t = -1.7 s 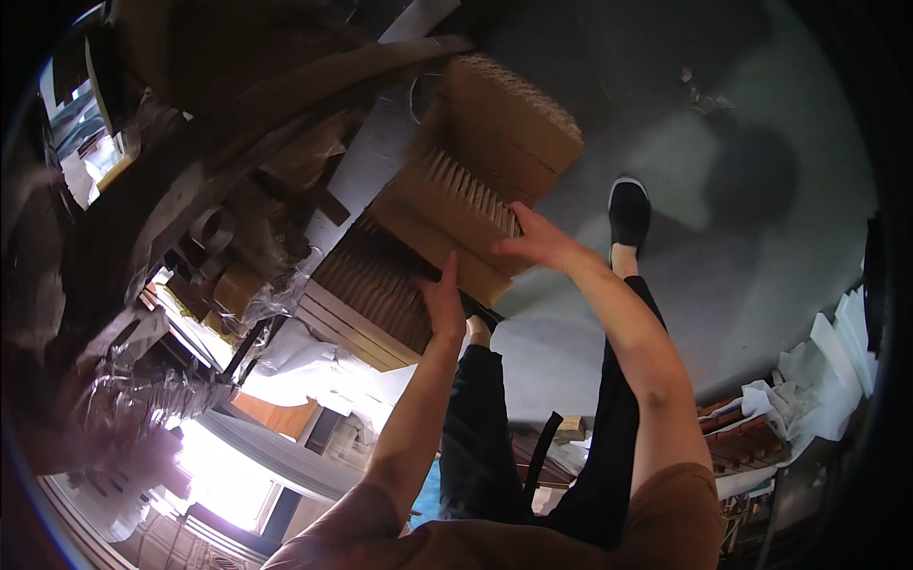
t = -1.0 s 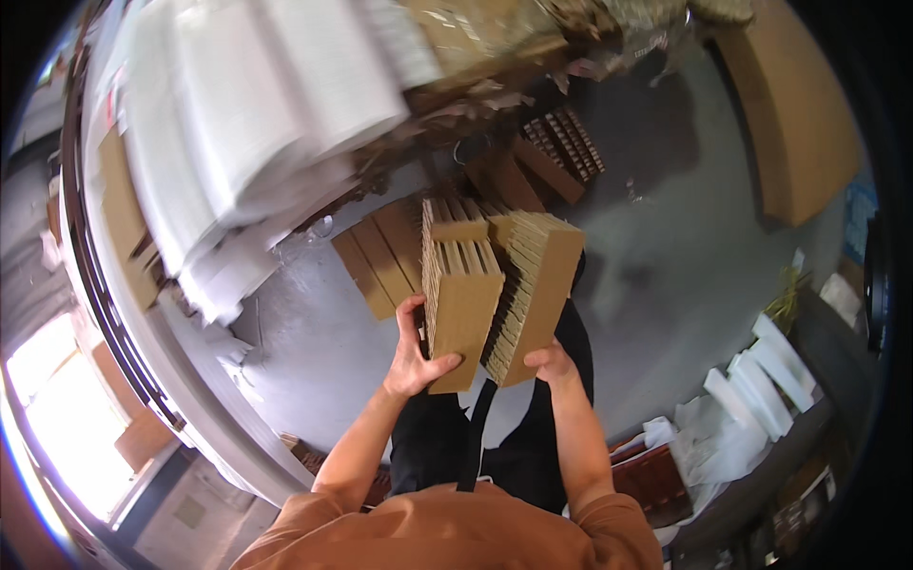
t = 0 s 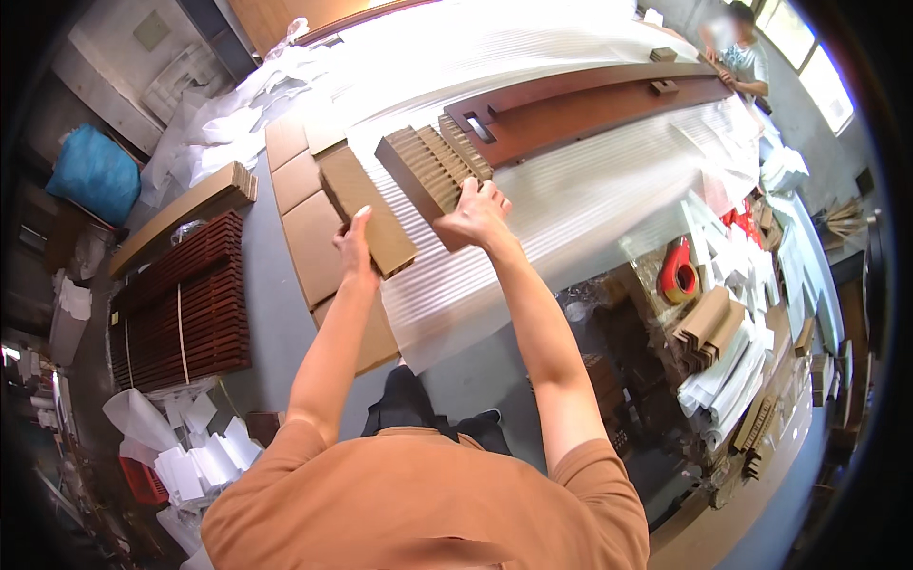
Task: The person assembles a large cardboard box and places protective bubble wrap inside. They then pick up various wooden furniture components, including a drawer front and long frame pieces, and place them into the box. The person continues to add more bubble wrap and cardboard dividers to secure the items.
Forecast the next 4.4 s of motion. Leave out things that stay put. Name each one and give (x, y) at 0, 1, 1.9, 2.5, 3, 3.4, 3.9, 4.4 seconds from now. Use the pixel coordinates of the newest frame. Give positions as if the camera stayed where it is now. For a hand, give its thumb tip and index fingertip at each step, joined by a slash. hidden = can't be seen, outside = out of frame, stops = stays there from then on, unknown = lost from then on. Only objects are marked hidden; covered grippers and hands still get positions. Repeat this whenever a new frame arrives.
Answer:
stack of honeycomb cardboard blocks: (367, 209) (396, 169) (386, 169) stops
stack of honeycomb cardboard blocks: (435, 171) (433, 142) stops
large white ribbed foam sheet: (528, 192) (528, 192) (528, 192) (528, 192) (528, 192) (468, 85) (408, 93) (467, 98)
left hand: (369, 209)/(357, 219) (415, 171)/(377, 194) (356, 206)/(366, 209) (409, 115)/(432, 125) (400, 110)/(419, 121) (347, 130)/(358, 134) (277, 194)/(283, 195) (265, 243)/(268, 243)
right hand: (446, 219)/(472, 187) (424, 213)/(441, 191) (399, 179)/(425, 169) (469, 210)/(494, 224) (477, 364)/(464, 367) (501, 387)/(507, 387) (440, 173)/(445, 173) (381, 116)/(384, 120)

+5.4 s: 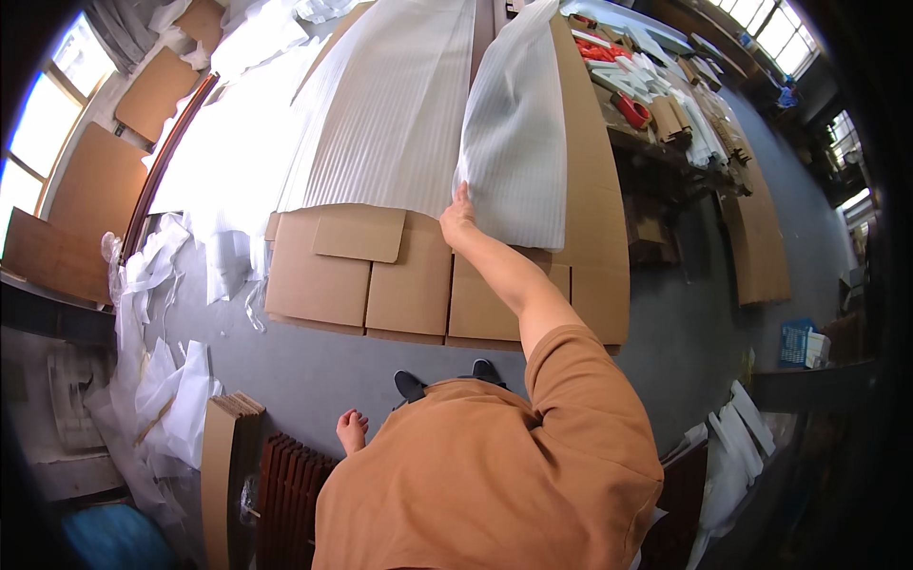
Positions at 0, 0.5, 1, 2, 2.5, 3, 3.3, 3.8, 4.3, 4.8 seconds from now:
large white ribbed foam sheet: (445, 121) (440, 116) (432, 114) (438, 113) (441, 122) (434, 132) (442, 151) (447, 133) (262, 62) (262, 62)
left hand: (352, 412)/(351, 408) (364, 413)/(364, 410) (367, 414)/(369, 411) (360, 307)/(363, 303) (444, 239)/(435, 230) (481, 103)/(462, 100) (472, 113)/(462, 122) (489, 121)/(479, 123) (285, 252)/(288, 249) (184, 354)/(188, 352)
right hand: (456, 233)/(456, 219) (454, 236)/(454, 221) (461, 240)/(463, 223) (455, 254)/(453, 243) (456, 283)/(455, 277) (545, 113)/(553, 116) (544, 117)/(539, 119) (559, 126)/(552, 129) (417, 101)/(426, 90) (243, 295)/(249, 286)

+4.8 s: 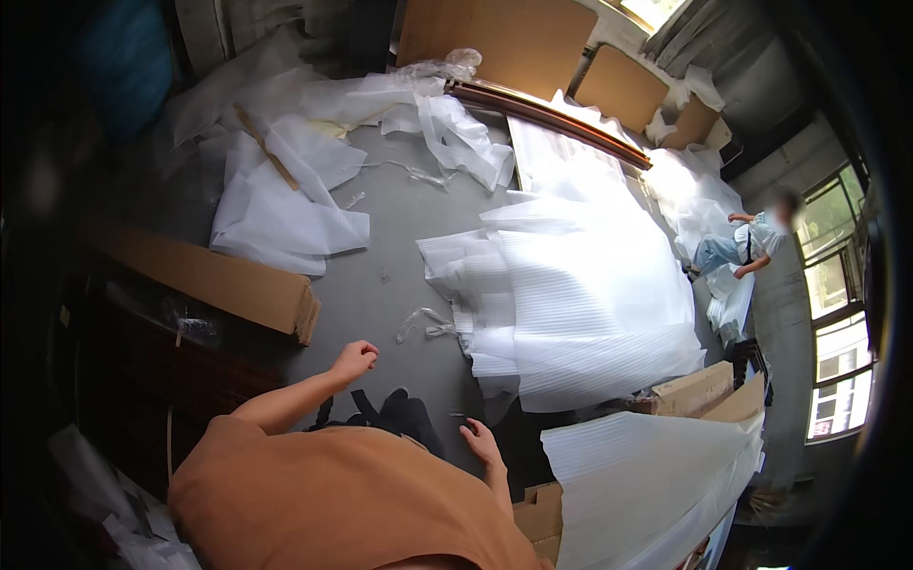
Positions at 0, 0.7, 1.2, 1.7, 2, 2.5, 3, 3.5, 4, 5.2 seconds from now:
long reddish-brown wooden rail: (556, 123) (556, 123) (556, 123) (512, 108) (518, 102) (572, 79) (671, 95) (671, 95) (671, 95) (643, 85)
left hand: (375, 354)/(378, 354) (314, 238)/(315, 241) (434, 83)/(429, 79) (442, 101)/(437, 105) (449, 106)/(447, 104) (508, 67)/(505, 64) (594, 64)/(593, 68) (593, 67)/(594, 67) (583, 63)/(577, 70) (587, 80)/(578, 89)
right hand: (463, 427)/(471, 418) (481, 150)/(481, 152) (503, 143)/(502, 150) (487, 131)/(484, 137) (479, 113)/(477, 122) (531, 91)/(524, 91) (662, 119)/(661, 112) (671, 114)/(663, 115) (637, 101)/(627, 115) (609, 97)/(601, 100)

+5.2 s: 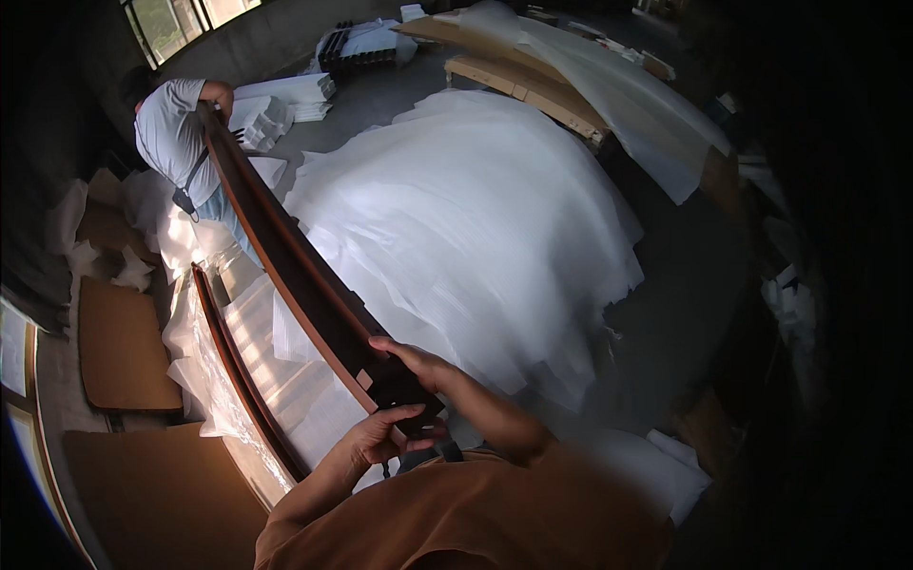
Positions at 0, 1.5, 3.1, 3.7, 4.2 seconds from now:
large white ribbed foam sheet: (621, 100) (621, 100) (621, 100) (637, 139) (638, 146)
long reddish-brown wooden rail: (292, 264) (611, 173) (687, 91) (687, 97) (689, 102)
left hand: (417, 402)/(434, 403) (652, 303)/(643, 310) (717, 147)/(709, 165) (703, 147)/(699, 151) (705, 152)/(699, 156)
right hand: (376, 338)/(362, 355) (624, 239)/(618, 259) (710, 121)/(705, 122) (706, 122)/(701, 121) (704, 126)/(700, 126)

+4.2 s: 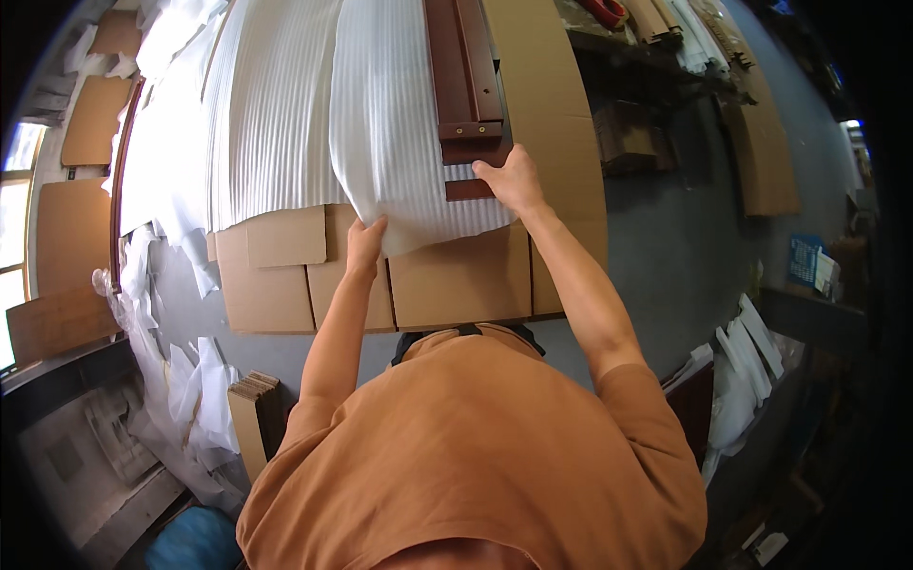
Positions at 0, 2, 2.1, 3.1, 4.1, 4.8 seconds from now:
large white ribbed foam sheet: (331, 114) (253, 27) stops
long reddish-brown wooden rail: hidden (111, 210) (111, 210) (111, 210) (97, 237) (79, 225)
left hand: (385, 217)/(382, 212) (242, 418)/(243, 417) (237, 415)/(238, 414) (124, 314)/(128, 313) (119, 305)/(120, 305) (82, 302)/(84, 311)
right hand: (478, 166)/(505, 162) (126, 353)/(125, 347) (125, 351)/(124, 346) (91, 284)/(95, 280) (104, 308)/(112, 308) (82, 288)/(80, 290)

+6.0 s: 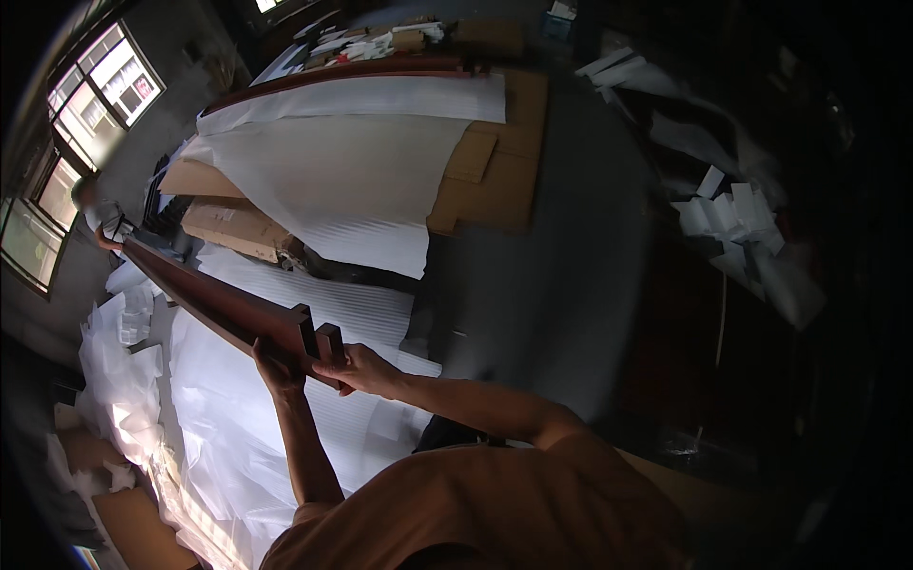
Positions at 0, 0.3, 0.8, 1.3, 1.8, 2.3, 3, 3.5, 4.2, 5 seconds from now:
large white ribbed foam sheet: (349, 157) (349, 157) (349, 157) (349, 157) (349, 157) (349, 157) (349, 157) (354, 197) (352, 61) (399, 116)
long reddish-brown wooden rail: (228, 306) (277, 213) (345, 133) (409, 83) (422, 81) (429, 68) (427, 66) (411, 56) (478, 36) (478, 36)
left hand: (258, 337)/(273, 321) (311, 222)/(322, 218) (376, 139)/(381, 143) (420, 91)/(424, 94) (433, 95)/(437, 99) (435, 87)/(439, 93) (431, 87)/(438, 95) (409, 244)/(416, 269) (432, 18)/(426, 19) (419, 91)/(409, 107)
right hand: (316, 365)/(329, 376) (370, 224)/(378, 241) (425, 143)/(428, 159) (465, 92)/(462, 103) (472, 98)/(472, 109) (486, 84)/(486, 88) (480, 84)/(477, 89) (484, 79)/(482, 92) (485, 48)/(476, 64) (474, 89)/(473, 93)

